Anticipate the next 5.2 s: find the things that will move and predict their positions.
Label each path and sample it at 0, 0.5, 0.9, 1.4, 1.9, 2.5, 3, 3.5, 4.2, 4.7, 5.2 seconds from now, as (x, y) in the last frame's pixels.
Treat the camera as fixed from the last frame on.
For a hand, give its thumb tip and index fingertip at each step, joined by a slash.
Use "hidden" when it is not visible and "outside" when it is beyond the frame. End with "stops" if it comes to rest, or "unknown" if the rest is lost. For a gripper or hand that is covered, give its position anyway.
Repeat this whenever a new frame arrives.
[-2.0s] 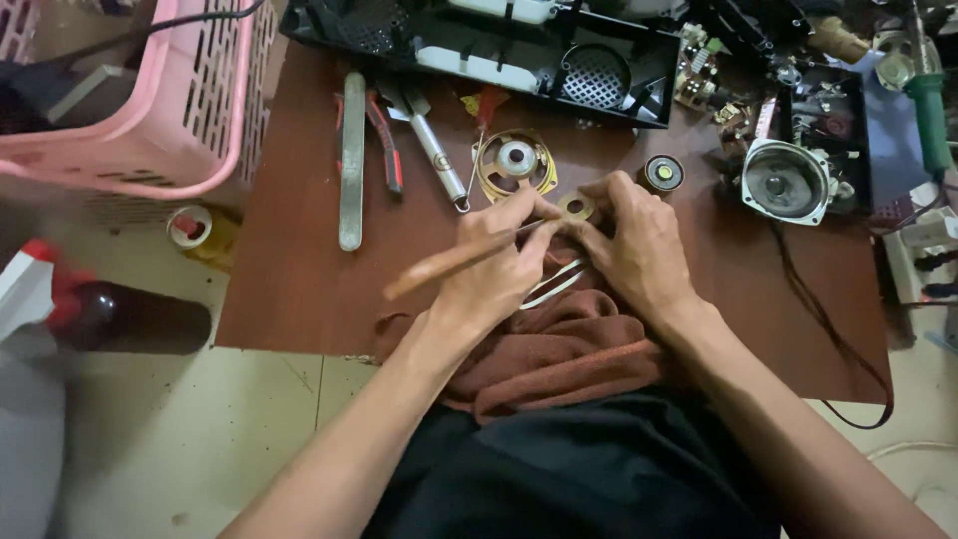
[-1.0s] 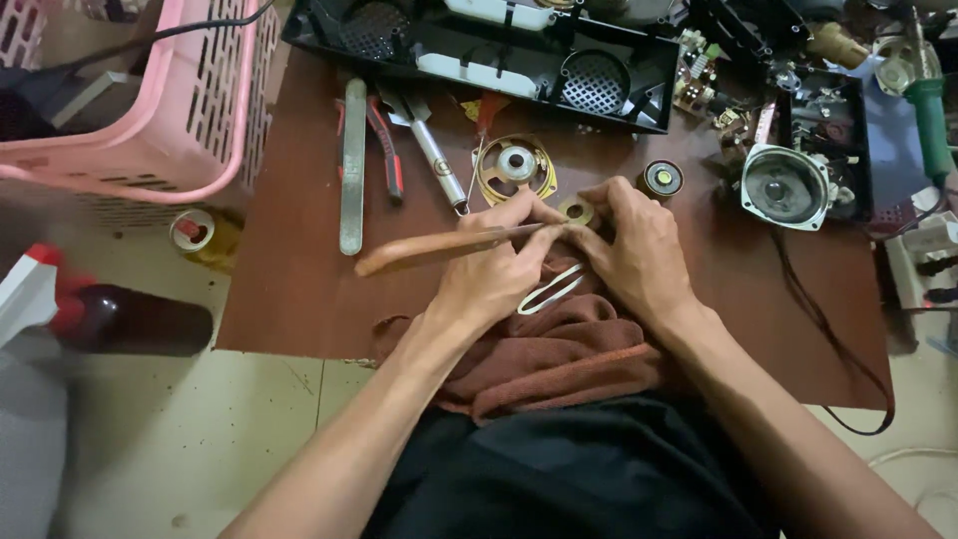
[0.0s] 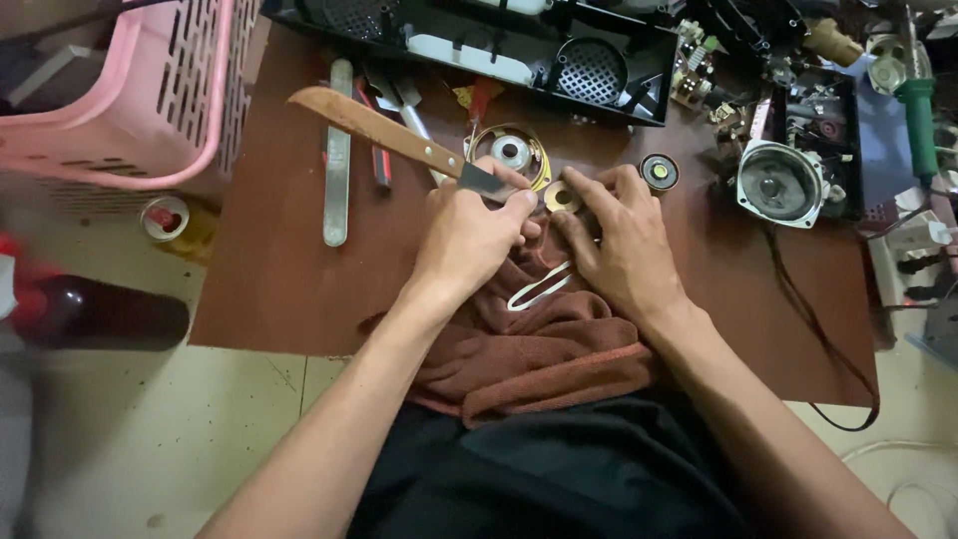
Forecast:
wooden-handled knife: (425, 151) (435, 153) (453, 204) (580, 309) (483, 75) (514, 40) (494, 114) (516, 159) (536, 6) (513, 218) (440, 236)
small brass-coloured metal ring: (563, 198) (563, 199) (560, 200) (570, 196) (569, 203) (578, 197) (577, 193) (580, 185) (553, 190) (578, 203) (570, 208)
left hand: (535, 200)/(539, 196) (536, 203)/(542, 194) (537, 206)/(546, 200) (553, 237)/(564, 226) (537, 185)/(514, 164) (526, 172)/(499, 89) (574, 214)/(560, 145) (586, 262)/(575, 226) (560, 40)/(536, 74) (544, 200)/(527, 219) (544, 202)/(526, 203)
right hand: (558, 219)/(564, 173) (559, 214)/(567, 177) (559, 215)/(565, 178) (565, 211)/(577, 176) (559, 220)/(568, 186) (557, 198)/(578, 186) (579, 198)/(574, 173) (584, 190)/(591, 181) (575, 193)/(567, 193) (587, 205)/(587, 210) (577, 205)/(581, 224)

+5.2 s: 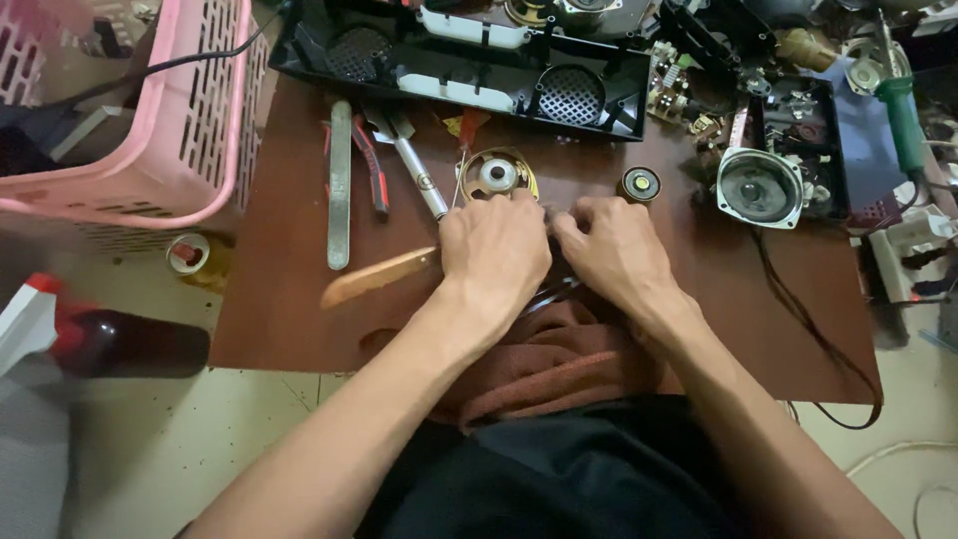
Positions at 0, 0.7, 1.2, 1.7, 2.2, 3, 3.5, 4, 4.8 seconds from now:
left hand: (529, 219)/(514, 221) (520, 226)/(521, 223) (520, 225)/(521, 218) (511, 229)/(512, 223) (530, 224)/(538, 221) (521, 227)/(536, 220) (523, 220)/(539, 221) (519, 218)/(535, 221) (516, 222)/(523, 218)

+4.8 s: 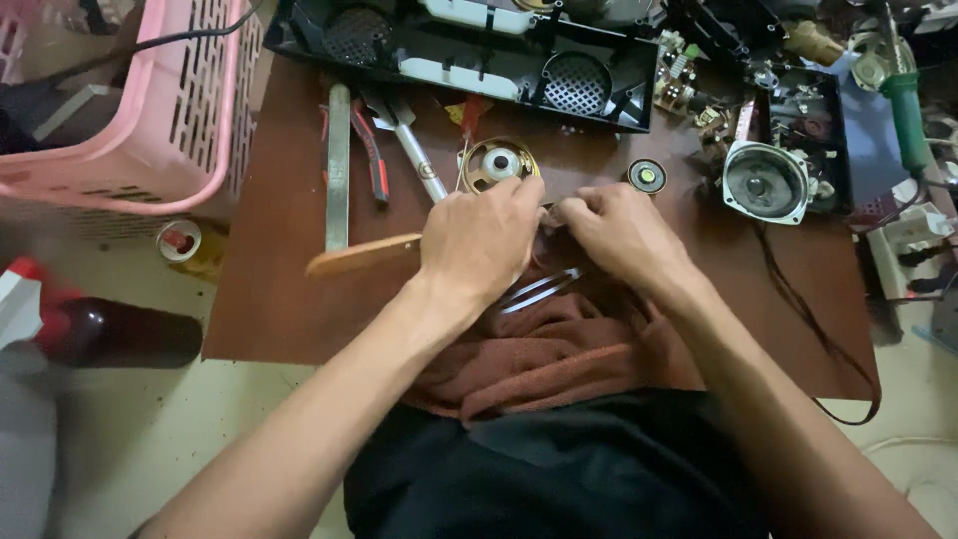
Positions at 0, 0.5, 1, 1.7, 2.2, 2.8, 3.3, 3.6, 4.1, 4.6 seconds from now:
wooden-handled knife: (421, 241) (424, 254) (421, 239) (424, 237) (418, 236) (425, 228) (423, 242) (424, 244) (447, 230) (431, 236)
left hand: (521, 210)/(528, 207) (533, 207)/(520, 207) (525, 204)/(517, 207) (522, 201)/(512, 213) (520, 204)/(513, 207) (523, 208)/(530, 205) (526, 213)/(515, 204) (521, 210)/(513, 199) (544, 217)/(551, 203) (522, 200)/(516, 194)
right hand: (568, 206)/(576, 231) (556, 230)/(569, 227) (546, 232)/(565, 206) (546, 228)/(562, 208) (547, 226)/(560, 206) (550, 231)/(563, 209) (553, 220)/(567, 207) (546, 221)/(567, 195) (557, 224)/(573, 207) (551, 220)/(568, 206)

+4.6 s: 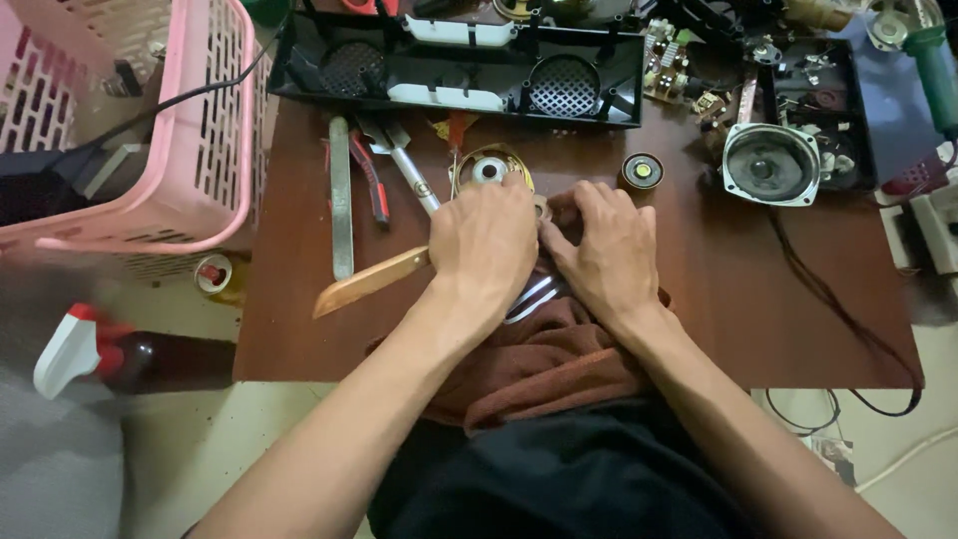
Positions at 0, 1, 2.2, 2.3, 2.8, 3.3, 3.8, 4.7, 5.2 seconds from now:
wooden-handled knife: (427, 255) (450, 242) (406, 272) (405, 279) (400, 210) (410, 215) (425, 189) (413, 186) (411, 192)
left hand: (511, 211)/(507, 205) (538, 216)/(541, 207) (505, 213)/(499, 213) (495, 220)/(494, 222) (508, 210)/(510, 214) (523, 205)/(513, 205) (538, 217)/(529, 212) (530, 203)/(528, 208) (523, 193)/(522, 201)
right hand: (543, 227)/(559, 212) (550, 232)/(570, 212) (563, 221)/(559, 187) (549, 215)/(568, 193) (544, 221)/(571, 190) (538, 225)/(571, 204) stops

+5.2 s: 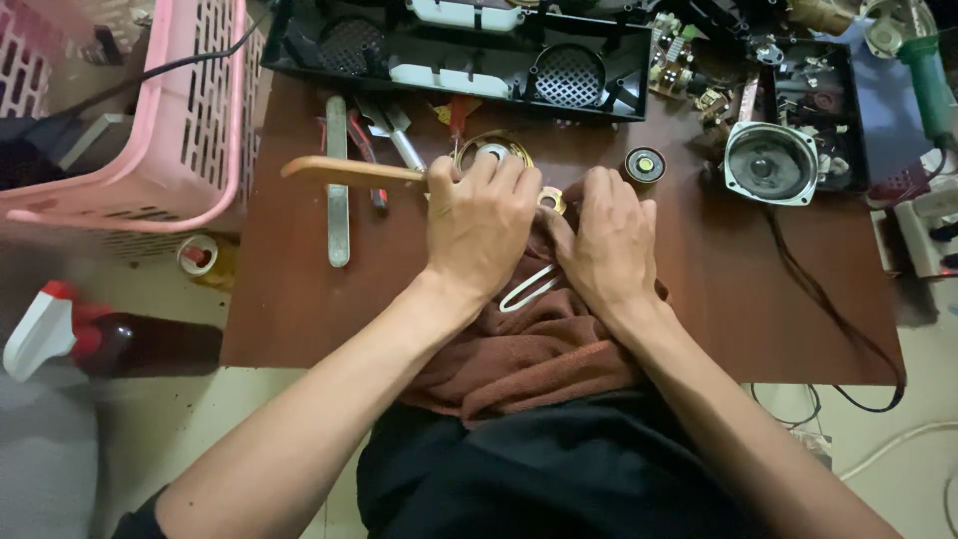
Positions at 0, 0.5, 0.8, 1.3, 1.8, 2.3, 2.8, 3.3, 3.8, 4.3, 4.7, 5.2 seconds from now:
wooden-handled knife: (412, 177) (406, 182) (414, 173) (406, 174) (403, 159) (410, 178) (403, 191) (413, 270) (423, 249) (411, 198) (416, 192) (419, 185)
left hand: (526, 182)/(524, 190) (515, 192)/(519, 198) (523, 191)/(529, 196) (513, 187)/(520, 183) (512, 180)/(515, 193) (516, 184)/(523, 178) (520, 195)/(511, 185) (497, 222)/(501, 222) (517, 214)/(525, 181) (514, 192)/(520, 197) (522, 192)/(529, 197) (526, 203)/(535, 212)
right hand: (545, 217)/(577, 201) (543, 218)/(577, 203) (546, 220)/(579, 202) (542, 220)/(574, 203) (543, 220)/(571, 202) (541, 217)/(571, 200) (541, 218)/(569, 195) (547, 215)/(560, 183) (556, 196)/(553, 168) (565, 183)/(563, 168) stops

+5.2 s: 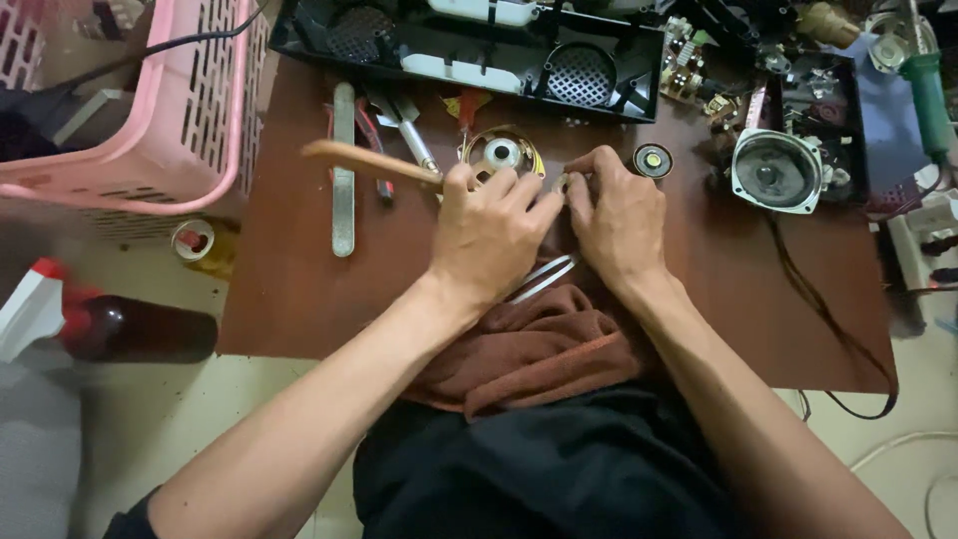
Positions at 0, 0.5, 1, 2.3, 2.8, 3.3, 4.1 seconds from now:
wooden-handled knife: (430, 177) (419, 184) (424, 172) (415, 188) (412, 187) (411, 178) (411, 178)
left hand: (537, 200)/(545, 209) (526, 188)/(534, 194) (525, 197)/(537, 202) (536, 187)/(533, 187) (519, 205)/(529, 209) (514, 200)/(526, 202) (516, 201)/(534, 196)

